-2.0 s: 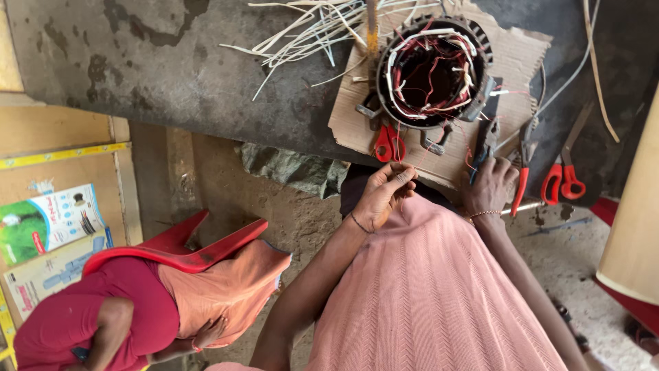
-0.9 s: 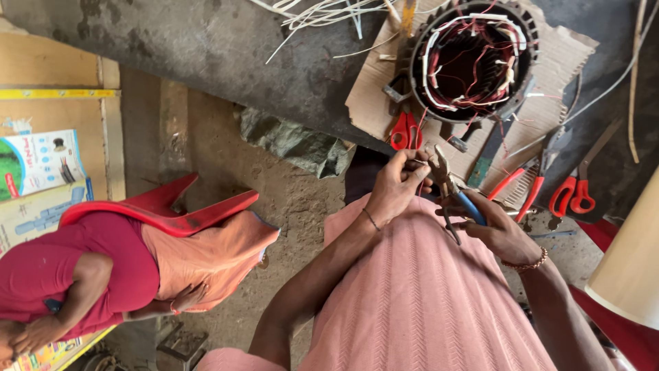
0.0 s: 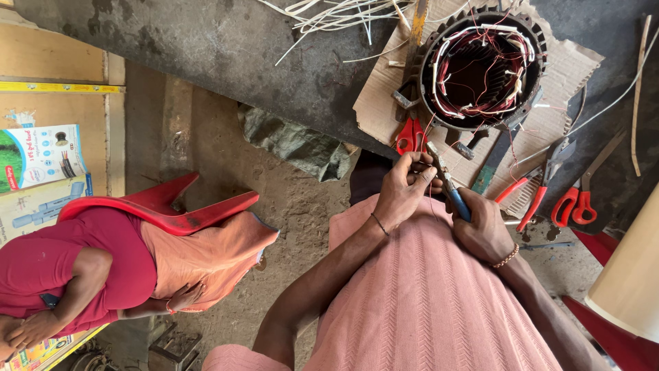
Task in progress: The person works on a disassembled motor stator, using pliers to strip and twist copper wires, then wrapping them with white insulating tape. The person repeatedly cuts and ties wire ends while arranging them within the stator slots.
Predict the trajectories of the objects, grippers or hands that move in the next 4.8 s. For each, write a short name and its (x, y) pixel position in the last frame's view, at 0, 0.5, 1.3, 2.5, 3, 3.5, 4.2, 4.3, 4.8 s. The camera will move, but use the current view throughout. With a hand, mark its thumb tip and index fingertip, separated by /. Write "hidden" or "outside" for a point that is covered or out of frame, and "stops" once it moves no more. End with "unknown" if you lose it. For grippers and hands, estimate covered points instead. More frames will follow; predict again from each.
blue-handled pliers: (446, 181) (444, 179) (445, 185) (458, 173) (450, 192) (434, 171) (415, 159) (412, 158) (419, 166)
left hand: (433, 170)/(431, 162) (433, 170)/(430, 162) (434, 168)/(425, 161) (439, 155)/(435, 153) (410, 132)/(407, 130) (409, 151)/(400, 155) (402, 148)/(391, 150) (401, 149)/(390, 149) (401, 152)/(396, 148)
right hand: (460, 217)/(452, 207) (453, 227)/(433, 203) (452, 230)/(450, 222) (455, 224)/(449, 214) (456, 241)/(447, 228) (441, 211)/(422, 184) (426, 197)/(410, 181) (427, 195)/(413, 185) (434, 206)/(429, 203)

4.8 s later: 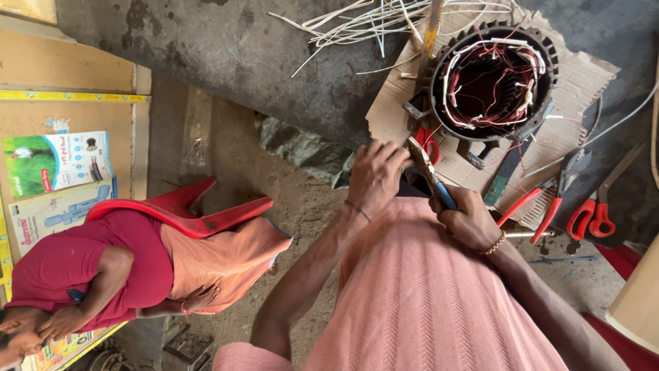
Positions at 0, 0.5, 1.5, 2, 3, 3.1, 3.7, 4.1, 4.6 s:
blue-handled pliers: (430, 175) (436, 171) (538, 197) (516, 190) stops
long steel blade with yellowish grip: (432, 29) (432, 29) (432, 29) (432, 29) (444, 7) (443, 7) hidden hidden hidden
left hand: (413, 161)/(407, 157) (420, 158)/(415, 158) (363, 93)/(356, 80) (389, 77)/(383, 62) (414, 23)/outside (412, 24)/outside outside outside (404, 100)/(405, 88)
right hand: (445, 215)/(441, 212) (444, 218)/(441, 212) (537, 221)/(543, 223) (525, 169)/(525, 164) (342, 107)/(347, 111) (337, 107)/(342, 112) (344, 106)/(348, 107) (354, 110)/(362, 102) (397, 150)/(395, 120)

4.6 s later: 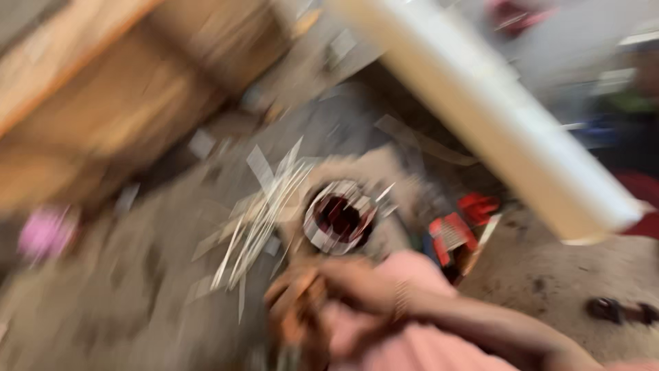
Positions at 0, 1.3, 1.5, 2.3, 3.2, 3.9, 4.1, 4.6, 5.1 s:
left hand: (306, 269)/(300, 261) (349, 201)/(345, 201) (339, 191)/(332, 189) (395, 243)/(390, 223) (418, 254)/(424, 241) (402, 242)/(408, 231) (401, 252)/(406, 241) (406, 248)/(400, 235) (408, 251)/(407, 244)
right hand: (321, 313)/(304, 296) (490, 199)/(483, 174) (485, 198)/(480, 177) (435, 240)/(420, 214) (442, 238)/(431, 213) (426, 246)/(421, 217) (410, 257)/(406, 230) (408, 251)/(402, 236) (439, 266)/(436, 245)

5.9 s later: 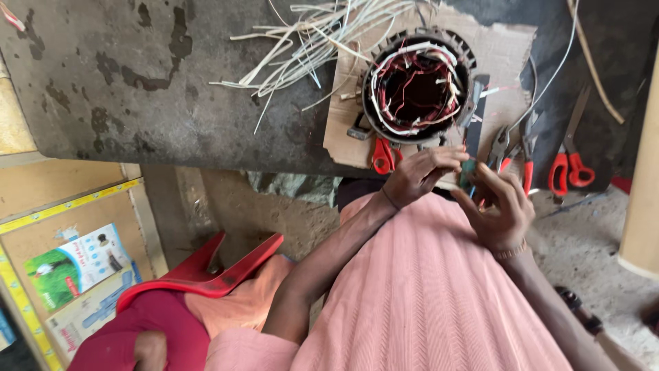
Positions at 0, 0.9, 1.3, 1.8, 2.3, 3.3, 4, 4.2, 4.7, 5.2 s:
long steel blade with yellowish grip: hidden (522, 250) (529, 248) (505, 261) hidden hidden hidden hidden (544, 240) (612, 214)
left hand: (453, 170)/(457, 165) (451, 171)/(457, 162) (463, 167)/(462, 159) (457, 172)/(460, 163) (460, 170)/(462, 165) (467, 169)/(464, 162) (470, 164)/(468, 155) (469, 164)/(471, 155) (461, 162)/(471, 155) (451, 173)/(455, 172)
right hand: (457, 191)/(483, 169) (447, 192)/(466, 171) (458, 203)/(474, 197) (449, 186)/(468, 180) (454, 183)/(486, 172) (480, 189)/(493, 188) (474, 170)/(483, 161) (477, 170)/(483, 164) (465, 180)/(486, 157) (459, 208)/(468, 187)

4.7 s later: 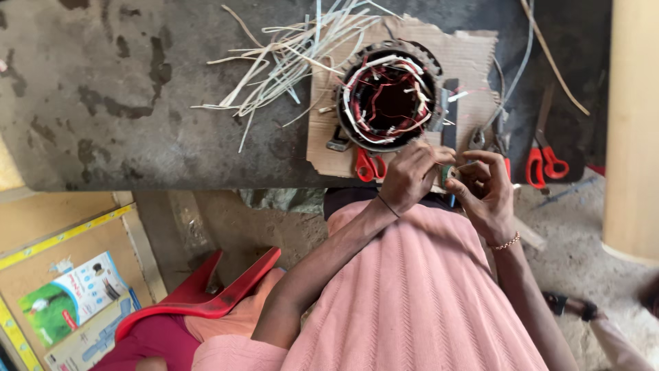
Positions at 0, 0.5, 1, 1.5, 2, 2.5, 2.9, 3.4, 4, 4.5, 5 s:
long steel blade with yellowish grip: (526, 233) (583, 204) (578, 214) (559, 205) (559, 232) (557, 229) (519, 244) (510, 260) (504, 268) hidden hidden
left hand: (440, 164)/(448, 157) (432, 176)/(435, 174) (441, 173)/(440, 169) (444, 168)/(445, 162) (441, 173)/(439, 169) (445, 178)/(446, 172) (437, 179)/(440, 171) (434, 175)/(437, 168) (433, 182)/(440, 172) stops
right hand: (446, 181)/(464, 157) (441, 209)/(448, 188) (452, 202)/(460, 186) (445, 197)/(455, 183) (440, 195)/(449, 182) (446, 192)/(457, 184) (432, 195)/(448, 178) (427, 194)/(448, 171) (437, 190)/(463, 173) (448, 199)/(466, 188) (455, 219)/(476, 210)

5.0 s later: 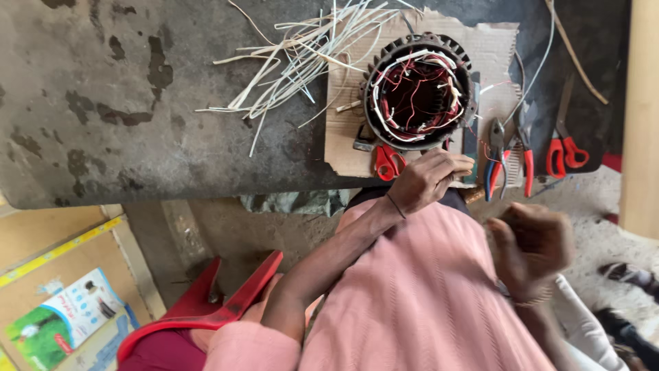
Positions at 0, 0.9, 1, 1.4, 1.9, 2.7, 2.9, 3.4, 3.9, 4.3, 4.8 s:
long steel blade with yellowish grip: hidden (547, 229) (550, 234) (547, 253) (542, 279) (542, 246) (538, 249) (537, 239) (517, 261) (517, 264) (592, 193)
left hand: (460, 175)/(469, 169) (453, 174)/(462, 165) (457, 179)/(464, 169) (456, 179)/(465, 173) (454, 177)/(460, 171) (455, 170)/(463, 164) (456, 169)/(466, 163) (456, 168)/(463, 157) (455, 175)/(461, 162) (457, 172)/(468, 167) (457, 178)/(466, 170)
right hand: (486, 214)/(507, 204) (458, 177)/(478, 163) (462, 181)/(478, 172) (457, 205)/(476, 188) (462, 213)/(488, 202) (455, 185)/(473, 171) (452, 179)/(467, 173) (459, 173)/(476, 163) (447, 186)/(467, 172) (456, 194)/(474, 194) (454, 195)/(463, 181)

